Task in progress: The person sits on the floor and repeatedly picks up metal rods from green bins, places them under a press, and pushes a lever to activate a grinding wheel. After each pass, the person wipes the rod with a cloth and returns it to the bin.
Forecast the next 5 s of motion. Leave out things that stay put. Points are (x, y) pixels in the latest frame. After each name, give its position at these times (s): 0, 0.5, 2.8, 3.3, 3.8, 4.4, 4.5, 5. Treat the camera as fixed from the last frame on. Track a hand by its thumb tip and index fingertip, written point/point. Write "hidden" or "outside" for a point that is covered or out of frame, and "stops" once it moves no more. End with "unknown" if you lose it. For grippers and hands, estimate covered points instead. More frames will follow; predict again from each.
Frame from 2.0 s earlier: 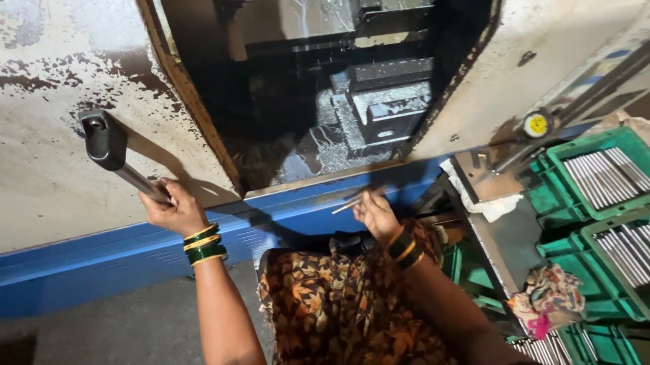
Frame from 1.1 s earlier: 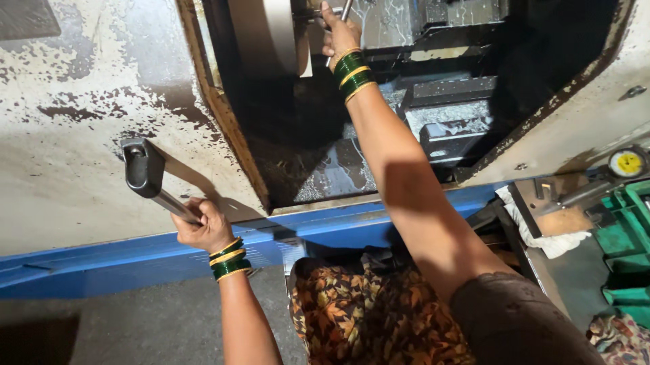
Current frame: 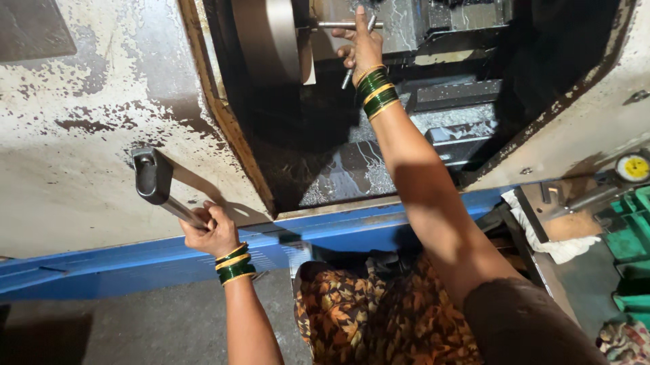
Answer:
white sliding machine door with handle: (147, 162) (145, 167) (354, 113) (403, 105) (380, 189) stops
steel rod: (343, 24) (322, 24) hidden hidden hidden hidden hidden hidden
steel rod: (359, 54) (350, 59) hidden hidden hidden (595, 301) (605, 309) (609, 319)
left hand: (206, 203)/(205, 212) (207, 204)/(206, 213) (401, 213)/(391, 210) (449, 208)/(434, 198) (486, 293)/(471, 257) outside/(562, 363) outside outside
right hand: outside/(340, 18) (333, 22)/(349, 8) unknown

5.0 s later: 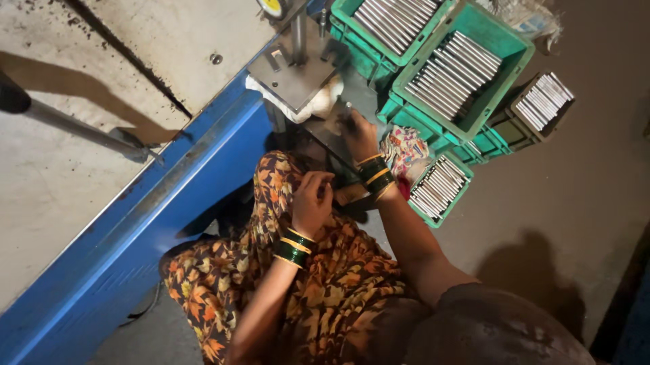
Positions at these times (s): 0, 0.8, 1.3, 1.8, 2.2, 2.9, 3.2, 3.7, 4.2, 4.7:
steel rod: (350, 114) (302, 64) (299, 43) (294, 34) (292, 35) (343, 97) (350, 105) (373, 85) (351, 58) (354, 92)
dark metal snap gauge: hidden hidden hidden hidden hidden (334, 52) (334, 52) (334, 52) (333, 54) (337, 93)
left hand: (328, 184)/(330, 174) (345, 189)/(341, 177) (345, 189)/(340, 177) (344, 187)/(340, 178) (341, 187)/(337, 176) (338, 197)/(337, 190) (337, 199)/(336, 191) (336, 201)/(336, 193) (329, 201)/(330, 194) (313, 194)/(311, 183)
right hand: (339, 123)/(342, 115) (292, 80)/(298, 72) (288, 61)/(293, 49) (285, 51)/(288, 39) (283, 53)/(281, 34) (329, 97)/(330, 91) (346, 117)/(347, 114) (369, 100)/(369, 93) (329, 43)/(347, 61) (335, 96)/(339, 96)

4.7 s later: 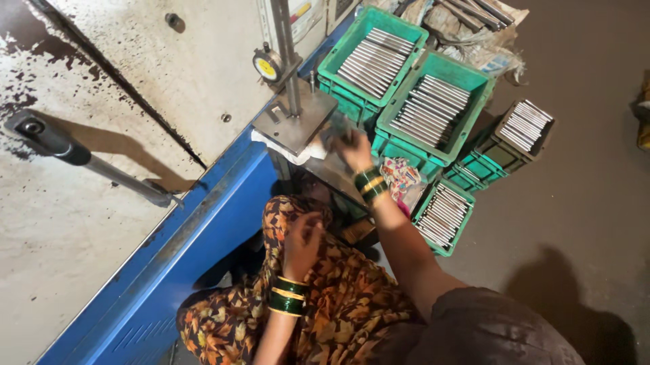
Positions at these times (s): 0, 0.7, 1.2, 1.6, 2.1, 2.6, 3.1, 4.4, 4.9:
steel rod: (345, 132) (304, 195) (284, 221) (285, 220) (284, 227) (318, 200) (335, 137) (274, 155) (296, 185)
dark metal snap gauge: (331, 134) (281, 209) (279, 213) (275, 225) (282, 219) (289, 206) (319, 138) (315, 102) (315, 102)
silver metal snap gauge: (276, 114) (276, 114) (276, 114) (276, 114) (276, 114) (276, 114) (276, 114) (272, 135) (285, 206)
left hand: (319, 224)/(316, 214) (276, 216)/(284, 208) (276, 221)/(284, 212) (264, 222)/(271, 218) (273, 225)/(281, 216) (283, 214)/(286, 205) (297, 208)/(304, 198) (280, 212)/(288, 206) (278, 208)/(286, 202)
right hand: (330, 137)/(333, 137) (311, 206)/(302, 190) (301, 222)/(295, 210) (300, 224)/(293, 213) (291, 236)/(283, 215) (301, 212)/(310, 205) (320, 140)/(319, 146) (282, 149)/(276, 138) (297, 198)/(297, 186)

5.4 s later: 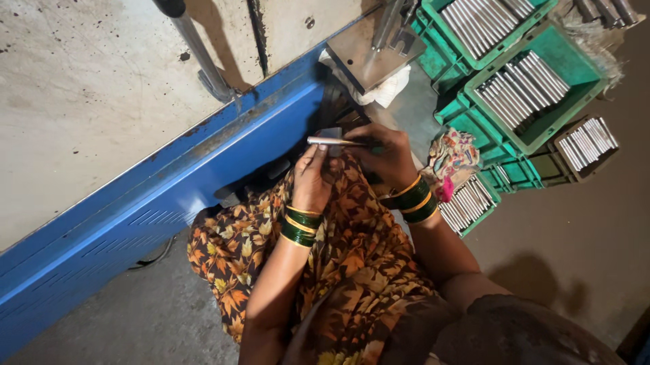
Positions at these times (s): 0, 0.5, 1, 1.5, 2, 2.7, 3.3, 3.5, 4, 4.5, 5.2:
steel rod: (336, 142) (327, 146) (324, 155) (337, 164) (332, 157) (355, 134) (357, 59) (362, 57) (475, 22) (487, 13) outside
silver metal snap gauge: (329, 140) (323, 141) (326, 146) (339, 154) (332, 150) (334, 148) (346, 70) (349, 41) stops
left hand: (323, 146)/(331, 140) (316, 149)/(325, 144) (319, 154)/(325, 149) (328, 164)/(331, 155) (322, 160)/(323, 147) (323, 149)/(328, 139) (323, 152)/(330, 144) (323, 152)/(330, 143) (346, 159)/(354, 152) (351, 160)/(357, 155) (345, 160)/(348, 156)
right hand: (350, 150)/(349, 133) (340, 154)/(340, 140) (345, 160)/(340, 147) (343, 175)/(341, 142) (340, 171)/(342, 144) (346, 150)/(350, 143) (346, 64)/(343, 72) (355, 61)/(354, 63) (466, 17)/(471, 11) (476, 25)/(471, 9) outside

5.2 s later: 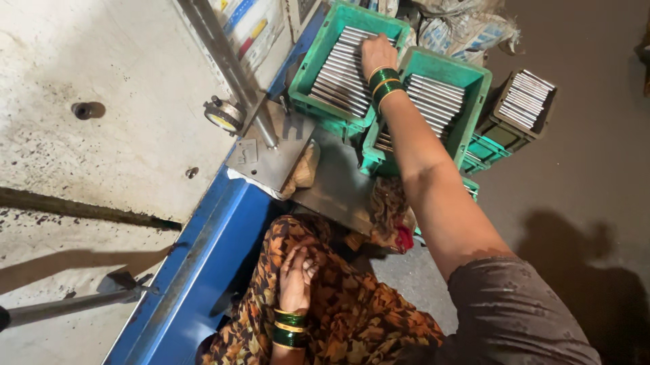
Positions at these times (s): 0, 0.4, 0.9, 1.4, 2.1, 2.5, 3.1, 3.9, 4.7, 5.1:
multicolored patterned rag: (392, 213) (392, 213) (392, 213) (392, 213) (397, 203) (391, 197) (293, 289) (272, 309) (274, 295) (325, 262)
left hand: (302, 251)/(303, 244) (302, 250)/(305, 242) (307, 247)/(312, 241) (301, 247)/(303, 243) (303, 260)/(311, 247) (294, 265)/(301, 254) (260, 306)/(273, 260) (238, 305)/(253, 281) (282, 293)/(280, 264) (328, 286)/(318, 262)
right hand: (368, 44)/(365, 43) (371, 40)/(367, 38) (368, 39)/(365, 37) (363, 55)/(361, 48) (367, 212)/(367, 184) (381, 196)/(381, 179) (307, 301)/(285, 281) (273, 344)/(254, 332) (296, 289)/(276, 265) (357, 218)/(335, 236)

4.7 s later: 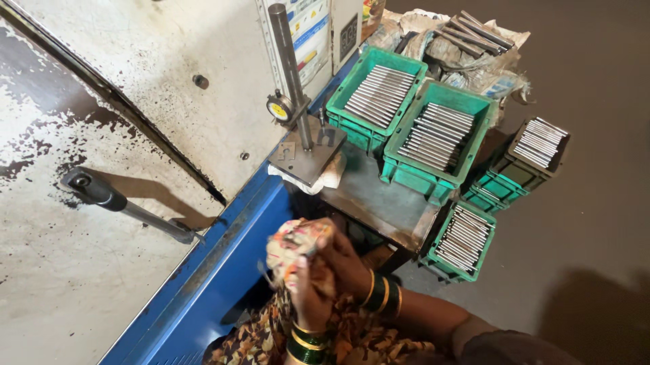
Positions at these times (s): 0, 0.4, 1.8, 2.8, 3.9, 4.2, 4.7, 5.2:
steel rod: hidden hidden hidden hidden (433, 112) (379, 131) (287, 229) (326, 212)
multicolored patterned rag: (301, 251) (345, 233) (308, 243) (395, 215) stops
left hand: (305, 260)/(305, 238) (346, 257)/(339, 238) (284, 267)/(312, 235) (298, 264)/(334, 253) (278, 264)/(302, 251) (272, 263)/(288, 253) (212, 271)/(210, 264) (184, 218)/(164, 212)
right hand: (321, 239)/(305, 226) (376, 196)/(356, 213) (306, 270)/(302, 238) (403, 171)/(405, 165) (430, 103)/(434, 94) (368, 138)/(371, 129) (297, 201)/(269, 232) (334, 198)/(320, 210)

